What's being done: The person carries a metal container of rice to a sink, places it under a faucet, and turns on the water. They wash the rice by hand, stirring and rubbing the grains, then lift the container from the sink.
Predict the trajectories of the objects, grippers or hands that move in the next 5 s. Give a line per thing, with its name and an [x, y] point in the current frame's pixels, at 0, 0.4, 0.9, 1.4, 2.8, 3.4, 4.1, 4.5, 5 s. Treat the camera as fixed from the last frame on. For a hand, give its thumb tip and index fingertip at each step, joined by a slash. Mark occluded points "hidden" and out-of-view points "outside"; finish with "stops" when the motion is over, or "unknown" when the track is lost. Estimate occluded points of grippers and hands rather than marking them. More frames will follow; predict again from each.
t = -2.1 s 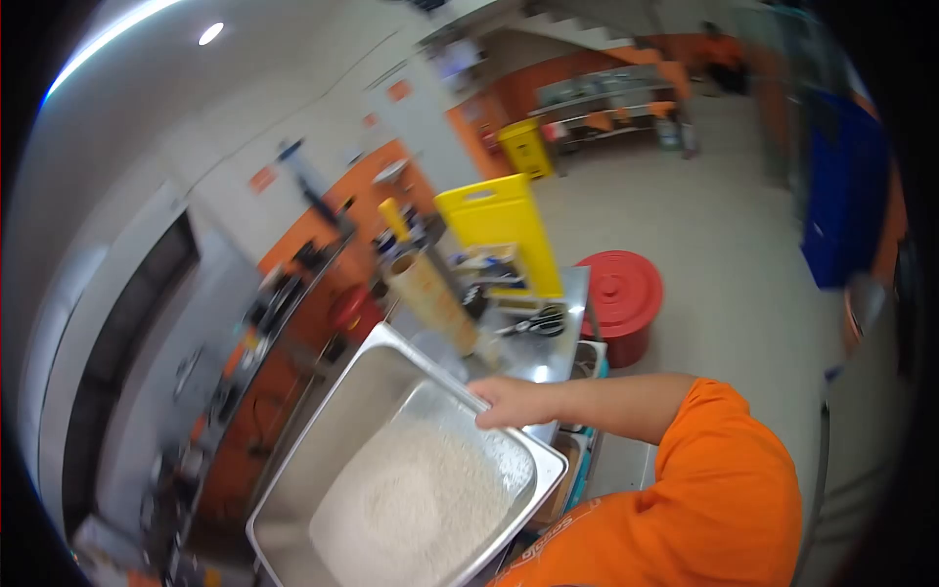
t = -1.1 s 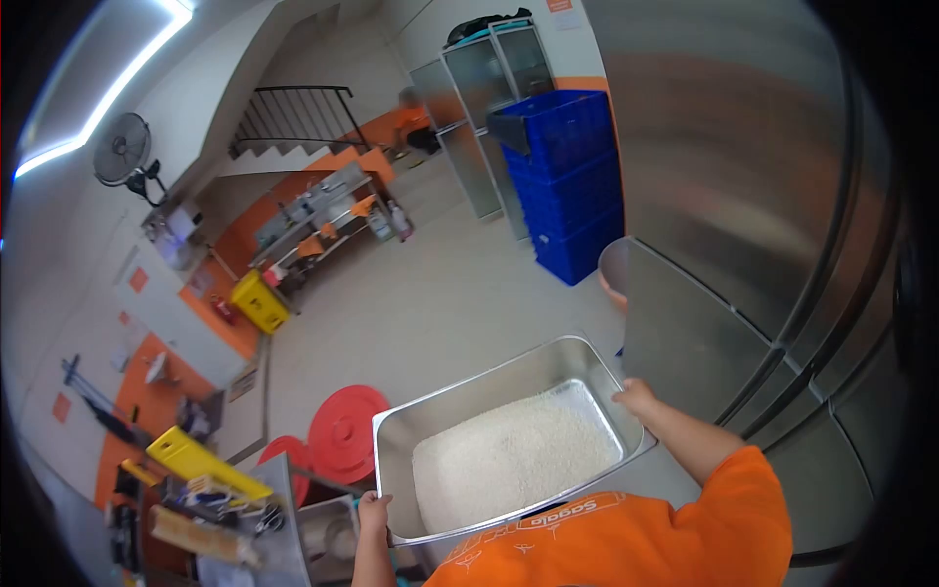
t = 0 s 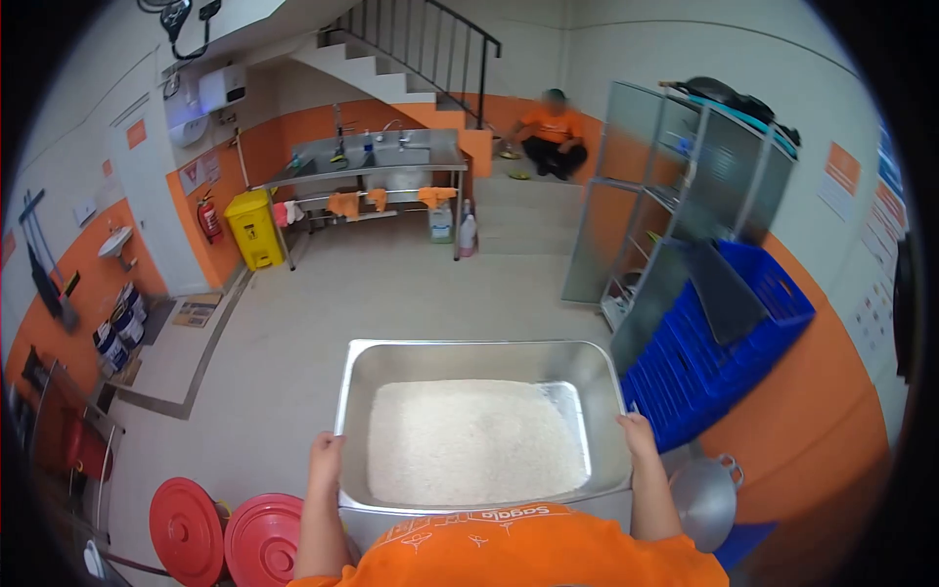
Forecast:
rectangular steel pan of rice: [478, 430] [423, 333] [420, 245] [375, 202] [400, 174] [400, 184] stops
left hand: [340, 437]/[340, 444] [318, 304]/[316, 310] [345, 214]/[346, 216] [322, 176]/[322, 177] [365, 148]/[365, 149] [360, 141]/[360, 141] [357, 160]/[356, 160] stops
right hand: [617, 416]/[619, 428] [518, 294]/[518, 301] [485, 201]/[484, 206] [425, 164]/[424, 167] [433, 147]/[434, 151] [425, 143]/[428, 144] [396, 129]/[396, 131] [404, 138]/[405, 136] [386, 136]/[388, 134]

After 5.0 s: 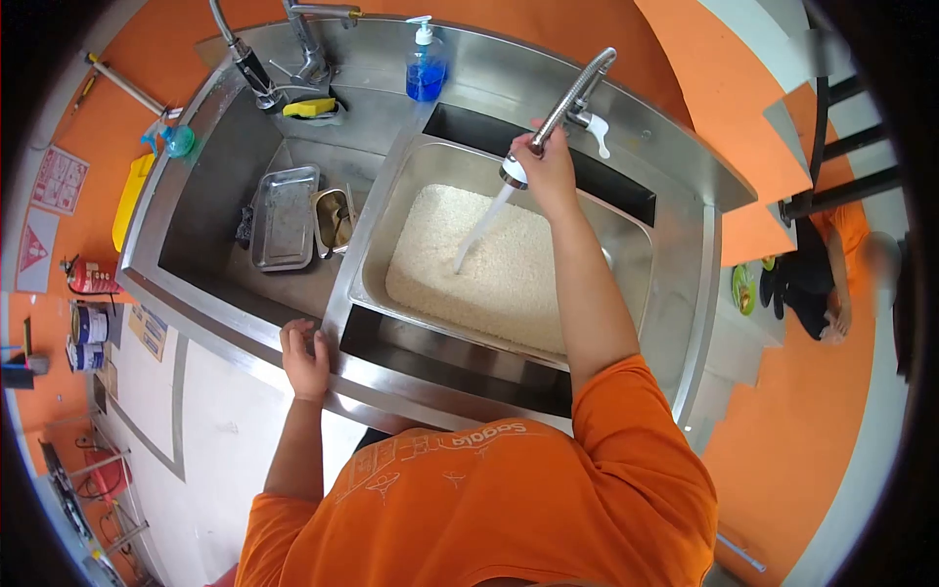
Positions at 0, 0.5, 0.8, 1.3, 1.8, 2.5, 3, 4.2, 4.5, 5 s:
flexible faucet spout with white nozzle: [552, 122] [570, 127] stops
left hand: [318, 336]/[310, 328] [371, 316]/[367, 300] [439, 227]/[427, 218] [488, 248]/[481, 247] [476, 235]/[462, 230] [482, 252]/[455, 247] [494, 236]/[494, 216] [477, 247]/[487, 228] [473, 228]/[482, 211] [474, 231]/[482, 217]
right hand: [513, 144]/[531, 126] [567, 234]/[576, 214] [587, 282]/[590, 284] [511, 251]/[516, 245] [548, 263]/[562, 258] [500, 269]/[515, 261] [465, 303]/[459, 274] [511, 258]/[512, 254] [562, 241]/[555, 240] [579, 242]/[563, 235]

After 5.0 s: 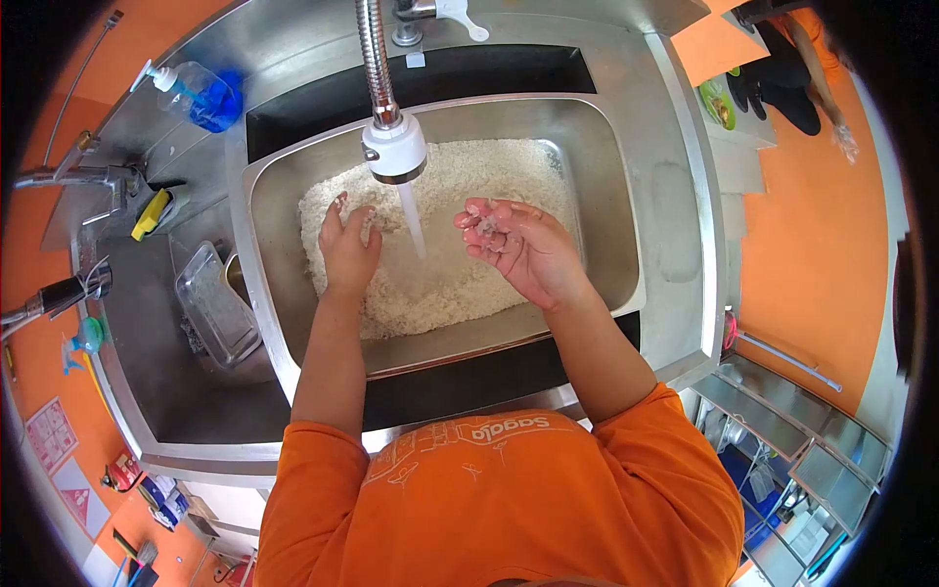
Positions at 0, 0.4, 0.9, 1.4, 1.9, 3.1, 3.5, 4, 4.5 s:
left hand: [374, 230]/[371, 209] [390, 240]/[382, 217] [434, 244]/[429, 232] [456, 263]/[457, 255] [417, 219]/[421, 214] [420, 234]/[427, 229] [411, 231]/[421, 226] [407, 241]/[416, 231] [415, 240]/[425, 230]
right hand: [502, 207]/[474, 205] [503, 219]/[489, 215] [448, 243]/[445, 243] [469, 263]/[467, 268] [460, 255]/[463, 232] [428, 240]/[433, 233] [421, 234]/[422, 228] [455, 244]/[458, 235] [611, 52]/[611, 49]

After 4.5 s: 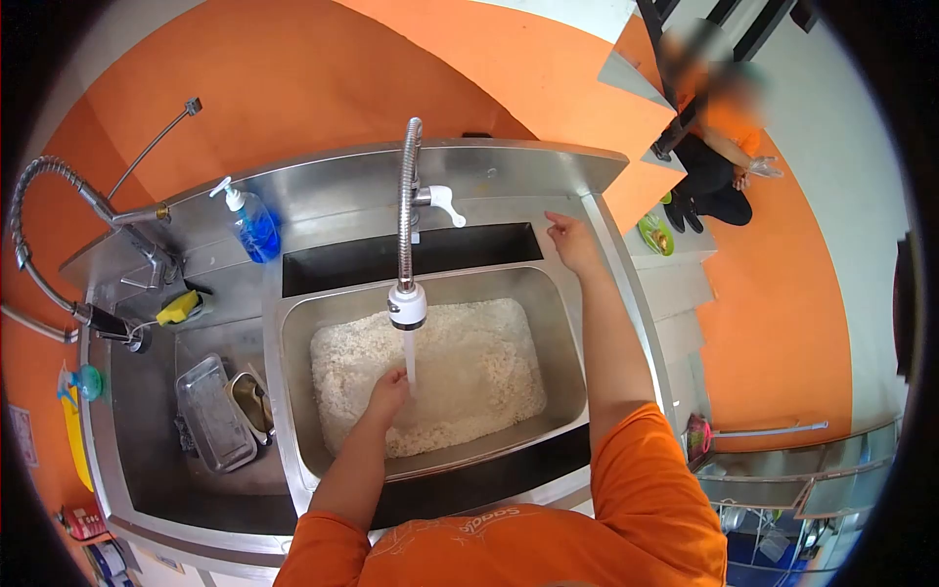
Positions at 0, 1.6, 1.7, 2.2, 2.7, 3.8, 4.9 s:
left hand: [409, 378]/[416, 371] [416, 376]/[406, 365] [430, 407]/[422, 388] [389, 403]/[380, 374] [416, 415]/[393, 398] [373, 434]/[371, 416] [406, 432]/[400, 412]
right hand: [547, 227]/[548, 224] [420, 376]/[426, 347] [428, 411]/[416, 383] [471, 381]/[469, 349] [396, 433]/[405, 413] [466, 443]/[466, 432] [435, 418]/[419, 394]

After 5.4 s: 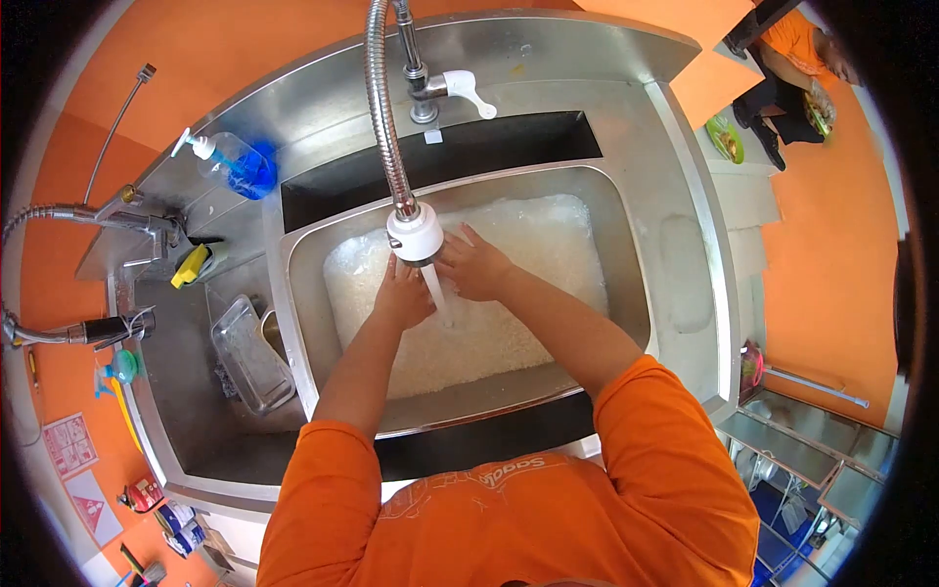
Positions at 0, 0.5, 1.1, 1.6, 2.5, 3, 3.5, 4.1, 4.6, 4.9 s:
left hand: [429, 307]/[432, 272] [394, 316]/[374, 286] [452, 347]/[440, 314] [419, 324]/[413, 296] [442, 363]/[423, 348] [422, 284]/[397, 257] [437, 313]/[425, 282] [415, 324]/[406, 303] [391, 327]/[372, 301] [403, 349]/[375, 327]
right hand: [463, 292]/[435, 263] [524, 273]/[531, 241] [461, 358]/[468, 315] [478, 315]/[457, 280] [480, 360]/[499, 316] [458, 271]/[469, 238] [453, 306]/[449, 269] [493, 305]/[472, 276] [539, 280]/[550, 248] [534, 323]/[562, 291]

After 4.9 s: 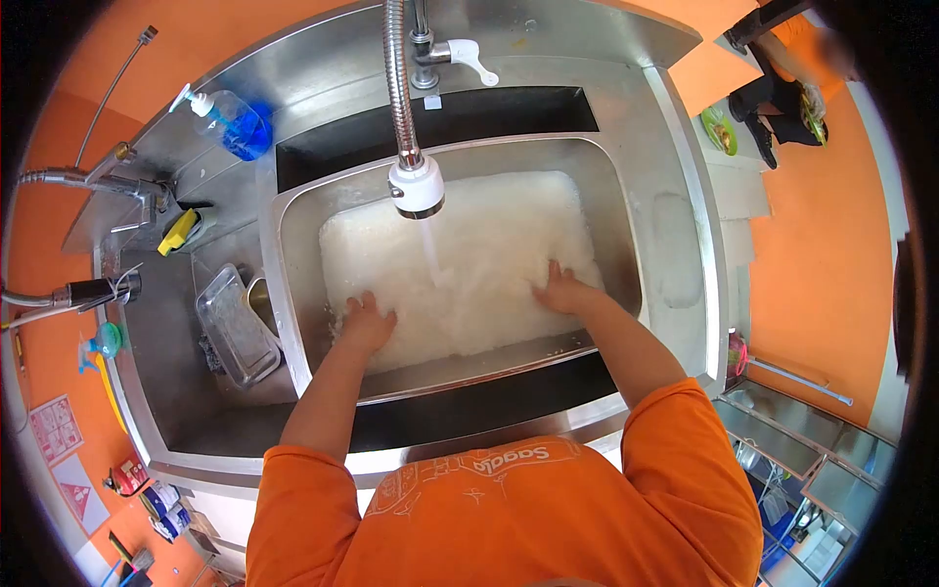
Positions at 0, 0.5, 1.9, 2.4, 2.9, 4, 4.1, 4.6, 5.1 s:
left hand: [393, 315]/[364, 292] [426, 279]/[415, 269] [439, 338]/[439, 311] [418, 270]/[416, 245] [386, 288]/[363, 260] [412, 266]/[408, 233] [397, 273]/[390, 239] [392, 309]/[366, 281] [432, 269]/[437, 275]
right hand: [526, 291]/[554, 261] [431, 287]/[455, 262] [447, 332]/[442, 312] [465, 269]/[464, 254] [513, 250]/[524, 214] [474, 250]/[460, 218] [493, 240]/[484, 204] [529, 284]/[550, 245] [440, 277]/[441, 281]

